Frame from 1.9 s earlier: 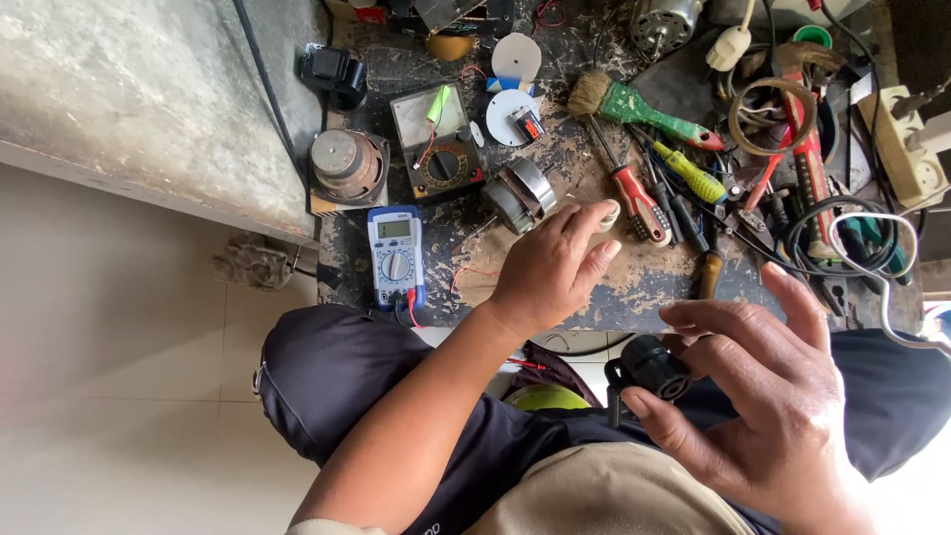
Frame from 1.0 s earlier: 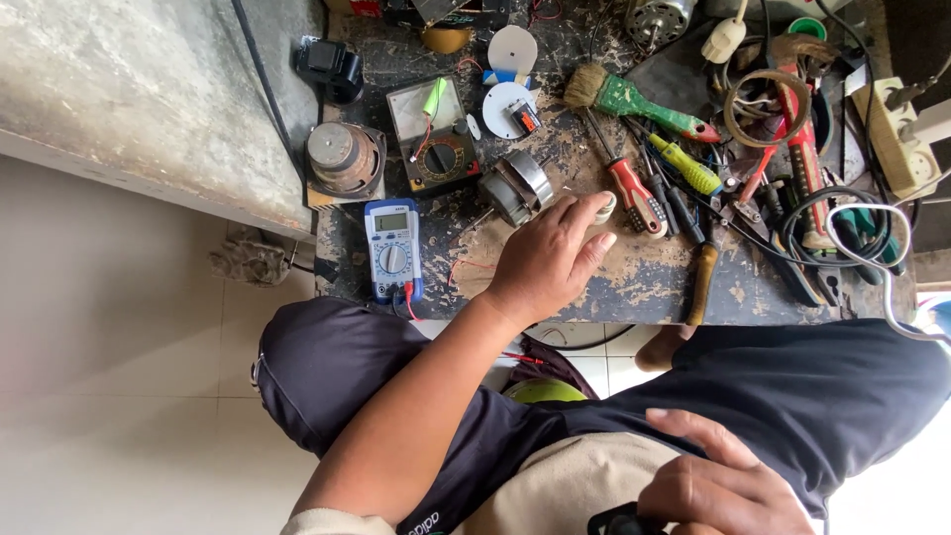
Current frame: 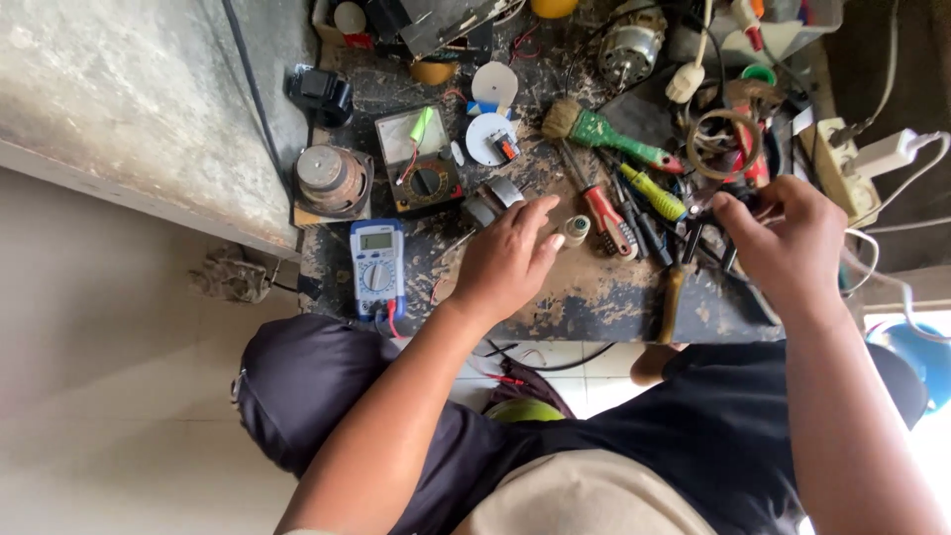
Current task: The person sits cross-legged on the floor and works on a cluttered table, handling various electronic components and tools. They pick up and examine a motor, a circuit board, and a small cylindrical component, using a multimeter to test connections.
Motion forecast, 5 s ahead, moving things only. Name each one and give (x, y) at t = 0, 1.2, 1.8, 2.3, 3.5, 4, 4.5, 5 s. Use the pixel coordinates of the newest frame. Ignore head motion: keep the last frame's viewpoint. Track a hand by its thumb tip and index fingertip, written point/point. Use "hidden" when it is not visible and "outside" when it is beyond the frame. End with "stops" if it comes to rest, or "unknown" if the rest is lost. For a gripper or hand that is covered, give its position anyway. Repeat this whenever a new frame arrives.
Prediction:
silver motor with long shaft: (492, 201) (520, 194) (501, 216) (493, 217) (500, 212) (495, 212) stops
green paintbrush: (606, 135) (606, 135) (606, 135) (606, 135) (605, 136) (606, 141) (567, 194) (565, 193)
left hand: (556, 233)/(554, 202) (521, 203)/(524, 173) (495, 246)/(469, 192) (498, 246)/(468, 194) (511, 243)/(468, 191) (509, 242)/(469, 192) (516, 247)/(464, 189) (499, 255)/(459, 208)
right hand: (720, 197)/(758, 218) (715, 182)/(745, 170) (711, 192)/(745, 178) (719, 203)/(751, 183) (658, 175)/(667, 159) (665, 170)/(675, 157) (644, 224)/(642, 202) (639, 222)/(635, 203)

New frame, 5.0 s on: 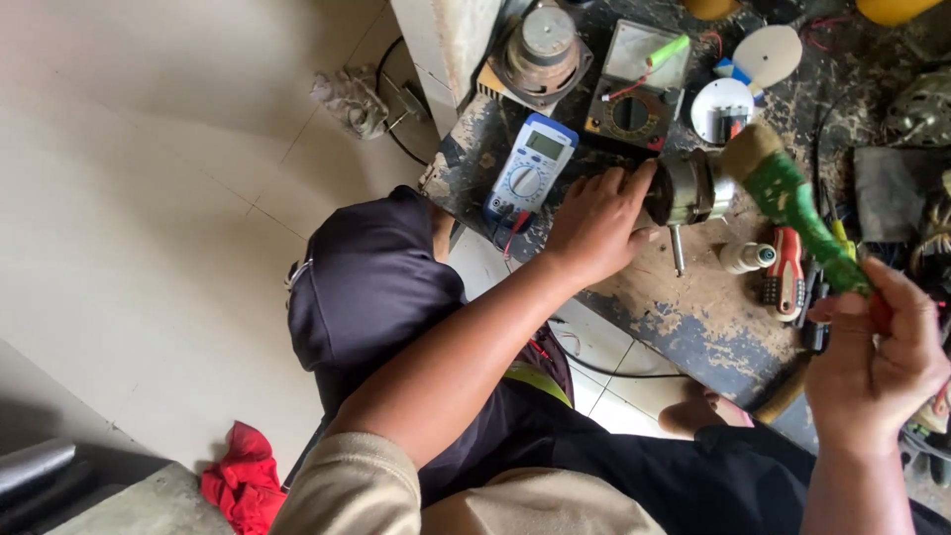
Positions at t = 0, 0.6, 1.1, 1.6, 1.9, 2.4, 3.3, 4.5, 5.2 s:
silver motor with long shaft: (689, 187) (689, 188) (677, 190) (685, 187) (733, 197) hidden hidden (731, 208) (731, 208)
green paintbrush: (799, 213) (795, 216) (817, 221) outside outside outside outside outside outside
left hand: (650, 233)/(650, 162) (641, 214)/(640, 196) (644, 213)/(633, 215) (646, 212)/(637, 197) (741, 186)/(755, 163) (820, 105)/(827, 70) outside outside outside
right hand: (853, 290)/(867, 268) (842, 294)/(855, 276) (861, 296)/(871, 273) outside outside outside outside (841, 346)/(831, 296) (903, 412)/(866, 415)

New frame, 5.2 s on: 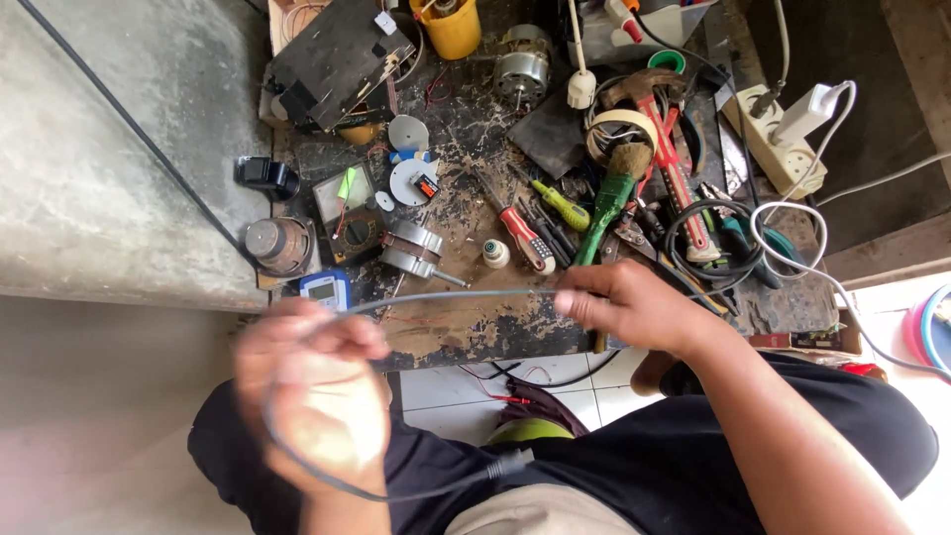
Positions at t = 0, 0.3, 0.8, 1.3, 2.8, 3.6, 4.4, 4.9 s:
orange soldering iron with black cord: (431, 296) (467, 252) (476, 253) (497, 272) (470, 213) (597, 320) (461, 262) (401, 202)
left hand: (298, 373)/(298, 332) (94, 380)/(97, 342) (155, 355)/(140, 325) (400, 229)/(414, 240) (109, 245)/(168, 204) (579, 398)/(587, 387) (395, 209)/(422, 205) (176, 169)/(185, 141)
right hand: (556, 306)/(572, 316) (635, 266)/(632, 254) (757, 150)/(771, 170) (697, 165)/(713, 175) (624, 252)/(627, 238) (556, 265)/(565, 235) (525, 298)/(513, 271) (604, 223)/(593, 216)

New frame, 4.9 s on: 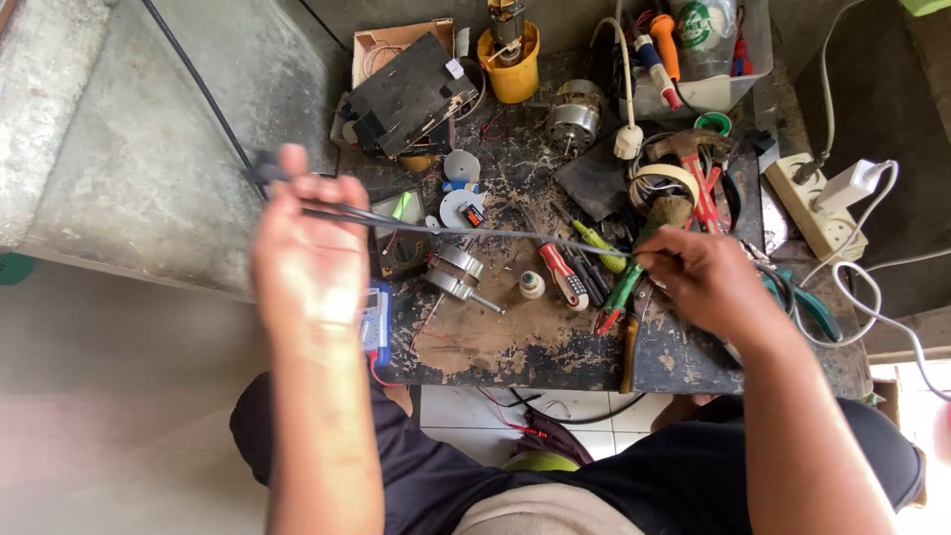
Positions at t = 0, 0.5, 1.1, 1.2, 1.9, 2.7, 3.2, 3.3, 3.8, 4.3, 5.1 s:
orange soldering iron with black cord: (475, 232) (512, 208) (593, 175) (604, 181) (697, 93) (603, 187) (703, 227) (706, 224) (687, 209) (595, 202) (614, 221)
left hand: (285, 184)/(295, 161) (435, 208)/(475, 209) (589, 167)/(611, 161) (573, 155)/(594, 154) (343, 102)/(393, 80) (558, 207)/(558, 221) (696, 243)/(683, 186) (713, 242)/(693, 192) (667, 255)/(690, 225) (631, 207)/(647, 201) (656, 249)/(672, 253)
right hand: (644, 266)/(634, 259) (678, 205)/(683, 218) (620, 209)/(626, 209) (619, 204)/(629, 206) (631, 189)/(638, 185) (633, 193)/(636, 190) (754, 192)/(684, 187) (733, 191)/(693, 185) (702, 188)/(715, 178) (682, 206)/(676, 193) (667, 215)/(652, 201)

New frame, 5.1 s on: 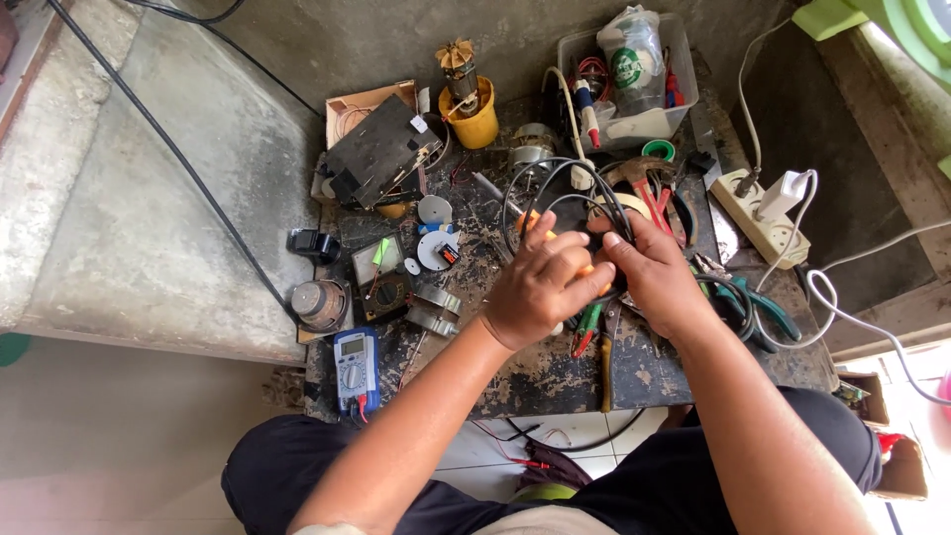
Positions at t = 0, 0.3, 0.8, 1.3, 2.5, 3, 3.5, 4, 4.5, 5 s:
green paintbrush: (588, 321) (588, 321) (588, 321) (588, 321) (588, 321) (588, 321) (585, 304) (596, 291) (590, 303) (590, 303)
orange soldering iron with black cord: (557, 245) (559, 264) (577, 249) (582, 217) (608, 83) stops
left hand: (597, 267)/(611, 269) (611, 299)/(608, 313) (617, 301)/(608, 311) (603, 293)/(598, 283) (258, 420)/(233, 397) (268, 423)/(244, 400) (281, 424)/(270, 401) (286, 422)/(279, 402) stops
right hand: (606, 235)/(592, 224) (591, 243)/(578, 251) (597, 259)/(584, 260) (594, 237)/(582, 227) (587, 138)/(599, 74) (640, 191)/(644, 168) (608, 299)/(580, 287) (638, 306)/(587, 272) (647, 238)/(666, 235) (644, 261)/(654, 243)

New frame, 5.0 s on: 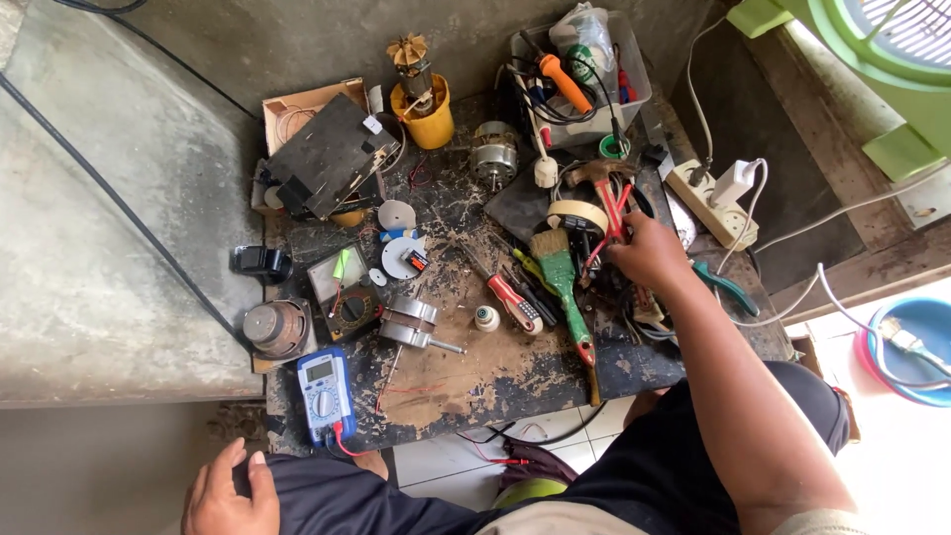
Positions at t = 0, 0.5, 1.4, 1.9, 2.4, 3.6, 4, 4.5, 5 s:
masking tape roll: (576, 220) (558, 214) (552, 236) stops
coiled wire bundle: hidden (596, 180) (577, 168) (593, 172) (581, 160) (603, 73) stops
right hand: (611, 251)/(617, 231) (596, 225)/(573, 199) (584, 177)/(588, 163) (627, 166)/(620, 158) (618, 136)/(607, 134) (532, 134)/(533, 122) (557, 148)/(541, 123) (493, 214)/(482, 208) (409, 360)/(390, 303)

